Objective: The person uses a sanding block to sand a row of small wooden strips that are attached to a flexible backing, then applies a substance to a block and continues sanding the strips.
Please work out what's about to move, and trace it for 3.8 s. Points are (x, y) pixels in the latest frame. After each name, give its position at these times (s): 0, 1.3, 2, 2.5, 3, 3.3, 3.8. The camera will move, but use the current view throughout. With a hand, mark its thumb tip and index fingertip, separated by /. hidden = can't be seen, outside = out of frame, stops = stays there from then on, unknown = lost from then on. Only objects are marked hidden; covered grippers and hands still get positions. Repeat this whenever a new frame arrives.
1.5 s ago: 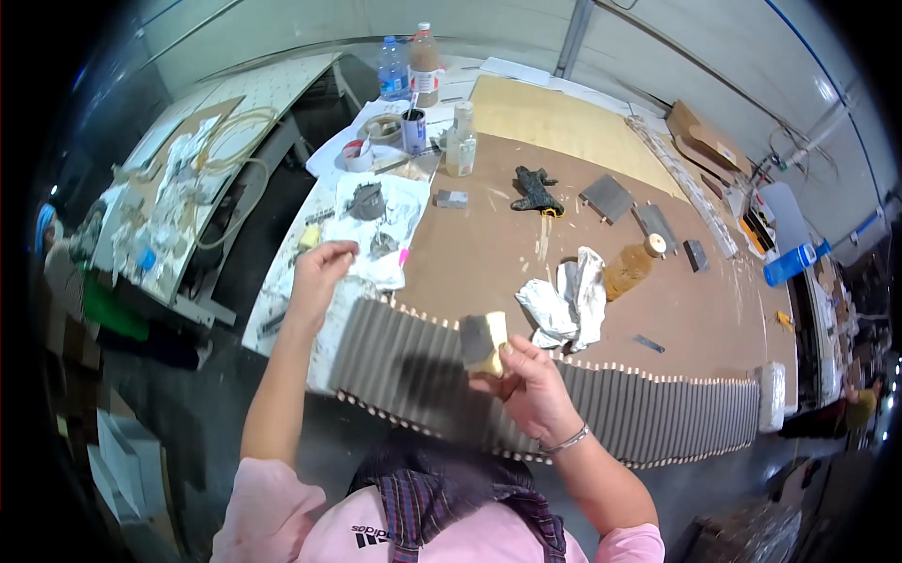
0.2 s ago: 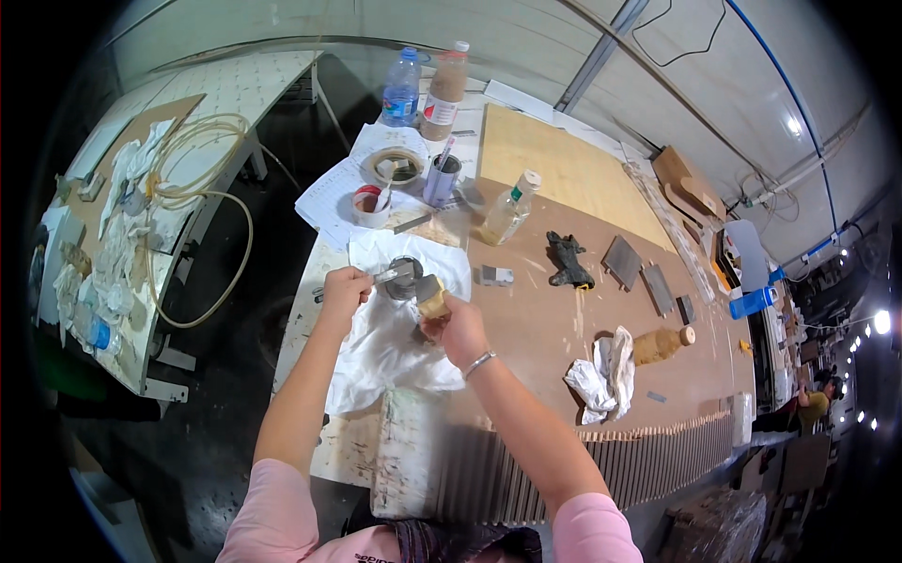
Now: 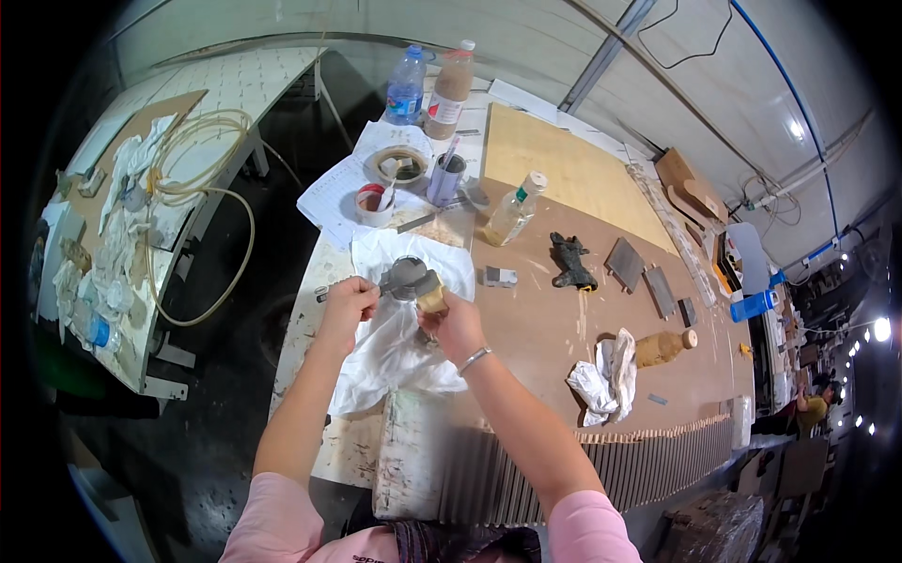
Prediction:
yellow sponge block with gray face: (430, 293) (428, 297) (435, 303) (454, 336) (502, 470) (541, 486) (573, 454)
left hand: (377, 289)/(376, 297) (389, 301)/(389, 306) (385, 277)/(383, 282) (430, 328)/(443, 315) (506, 477)/(493, 443) (543, 491)/(539, 469) (573, 459)/(575, 443)
right hand: (443, 289)/(427, 293) (441, 291)/(425, 296) (450, 306)/(432, 307) (464, 342)/(445, 337) (636, 498)/(631, 494) (648, 515)/(653, 514) (638, 503)/(627, 506)

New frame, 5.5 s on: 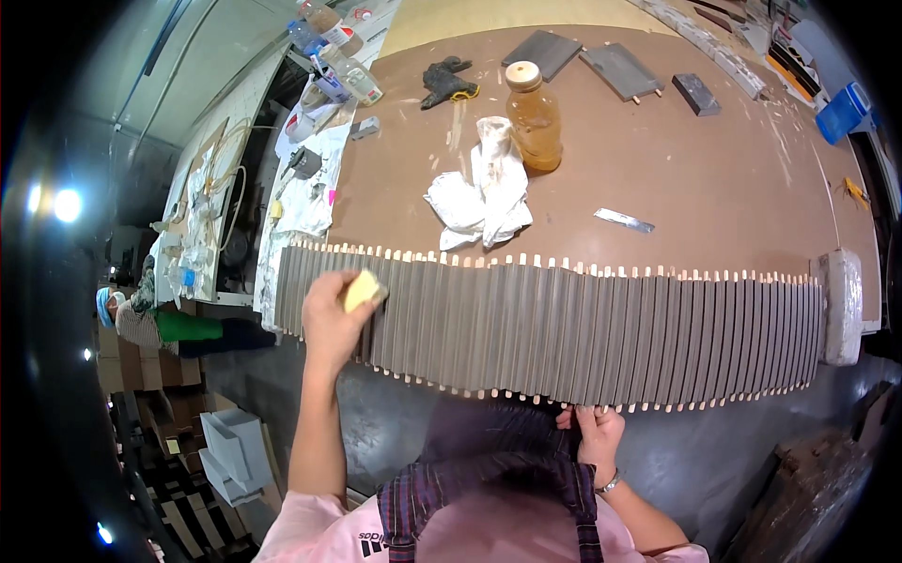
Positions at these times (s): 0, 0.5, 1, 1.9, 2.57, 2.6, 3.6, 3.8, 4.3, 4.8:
yellow sponge block with gray face: (364, 291) (353, 329) (402, 309) (358, 306) (356, 266) (356, 278) (348, 251) (344, 240) (377, 243) (372, 342)
left hand: (369, 299)/(355, 277) (364, 337)/(346, 316) (407, 327)/(394, 296) (366, 317)/(351, 288) (361, 283)/(348, 257) (362, 288)/(349, 262) (356, 253)/(339, 233) (353, 249)/(336, 228) (383, 256)/(374, 226) (376, 356)/(367, 325)

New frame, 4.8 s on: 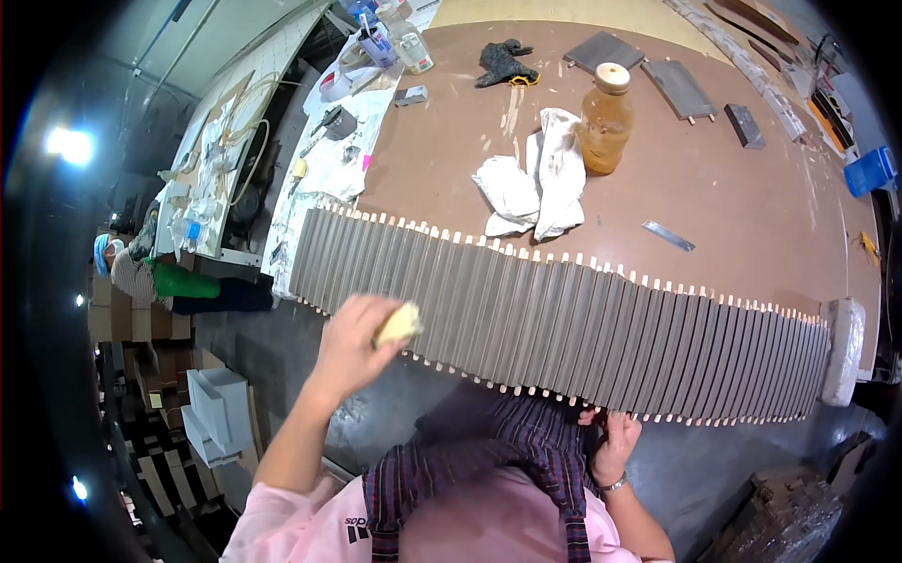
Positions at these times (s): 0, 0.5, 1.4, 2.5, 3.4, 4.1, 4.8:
yellow sponge block with gray face: (400, 325) (381, 374) (390, 254) (364, 349) (371, 248) (338, 294) (356, 359)
left hand: (403, 340)/(398, 306) (381, 384)/(381, 356) (397, 267)/(387, 237) (367, 363)/(363, 332) (376, 264)/(370, 234) (344, 308)/(337, 273) (358, 367)/(358, 339)
right hand: (614, 408)/(595, 408) (618, 409)/(597, 411) (615, 407)/(596, 410) (615, 408)/(599, 406) (616, 413)/(600, 414) (618, 410)/(610, 400) (622, 412)/(618, 398)

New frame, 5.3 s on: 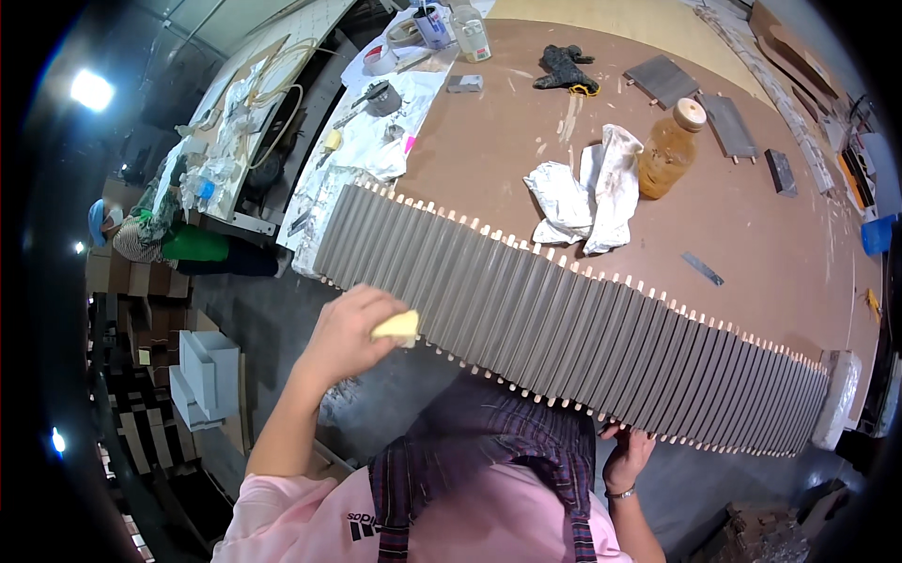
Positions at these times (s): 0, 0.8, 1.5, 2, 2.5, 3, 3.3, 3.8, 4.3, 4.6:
yellow sponge block with gray face: (397, 327) (401, 291) (372, 333) (407, 348) (419, 274) (368, 205) (384, 197) (394, 219) (378, 246) (375, 303)
left hand: (396, 334)/(401, 311) (411, 306)/(404, 271) (377, 352)/(387, 319) (401, 360)/(421, 330) (422, 290)/(428, 253) (377, 217)/(366, 190) (392, 210)/(385, 182) (397, 234)/(395, 199) (380, 262)/(380, 224) (372, 320)/(380, 283)

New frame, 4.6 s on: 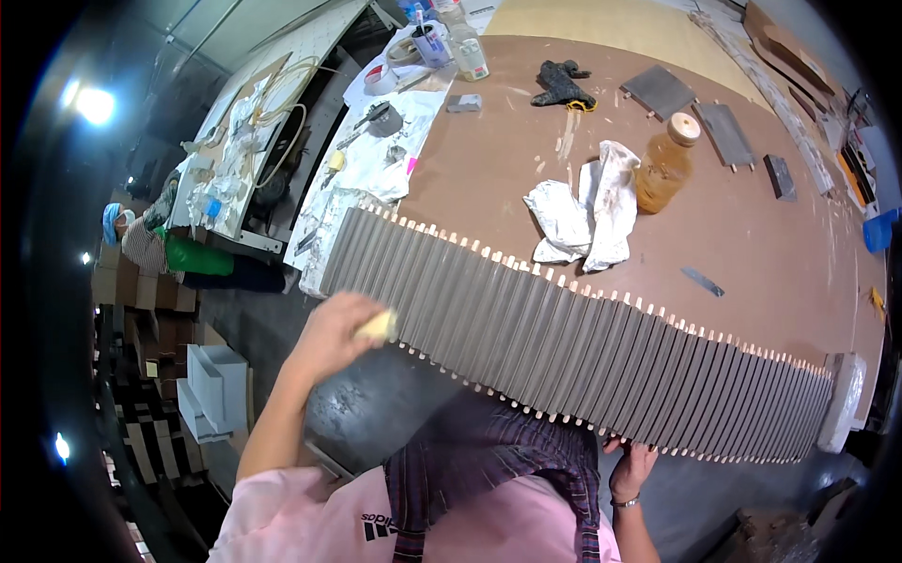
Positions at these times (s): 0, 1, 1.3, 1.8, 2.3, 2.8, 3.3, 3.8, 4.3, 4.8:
yellow sponge block with gray face: (378, 325) (380, 255) (353, 316) (376, 233) (365, 204) (373, 310) (353, 377) (374, 362) (403, 342) (378, 257)
left hand: (375, 341)/(382, 305) (380, 268)/(382, 239) (357, 334)/(360, 301) (382, 248)/(380, 217) (369, 217)/(364, 192) (384, 325)/(359, 288) (353, 381)/(341, 359) (374, 368)/(366, 339) (406, 355)/(400, 320) (372, 270)/(375, 236)
right hand: (637, 441)/(638, 423) (638, 439)/(637, 424) (640, 438)/(641, 425) (639, 441)/(642, 423) (642, 437)/(642, 420) (539, 345)/(529, 355) (457, 360)/(455, 373) (526, 340)/(516, 353) (629, 366)/(610, 373) (657, 418)/(647, 414)

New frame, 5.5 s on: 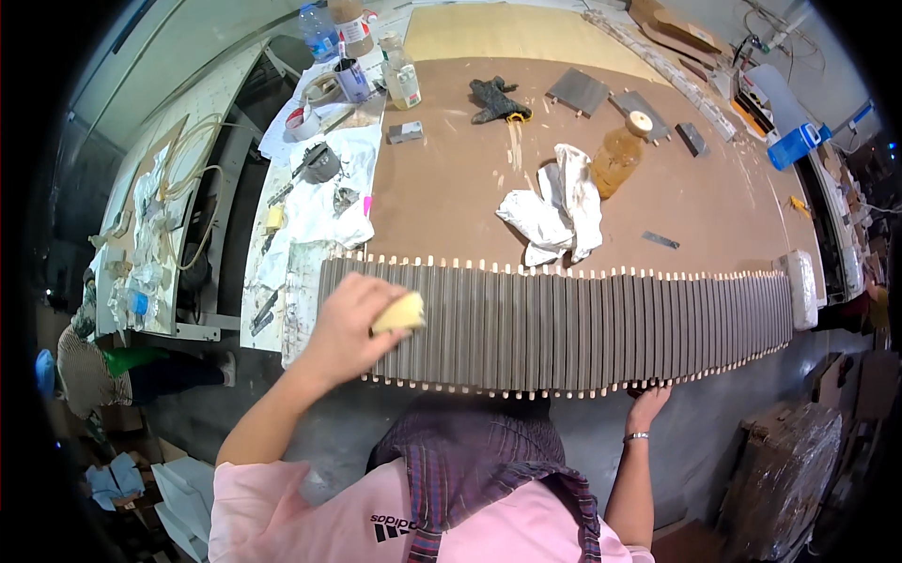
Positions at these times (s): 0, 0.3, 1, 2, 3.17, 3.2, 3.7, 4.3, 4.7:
yellow sponge block with gray face: (400, 312) (412, 293) (427, 259) (406, 357) (399, 312) (399, 292) (387, 241) (401, 352) (398, 339)
left hand: (401, 332)/(401, 293) (411, 311)/(414, 274) (423, 278)/(426, 239) (410, 377)/(406, 339) (404, 329)/(400, 294) (406, 308)/(400, 274) (390, 259)/(383, 226) (405, 370)/(401, 334) (401, 357)/(397, 320)

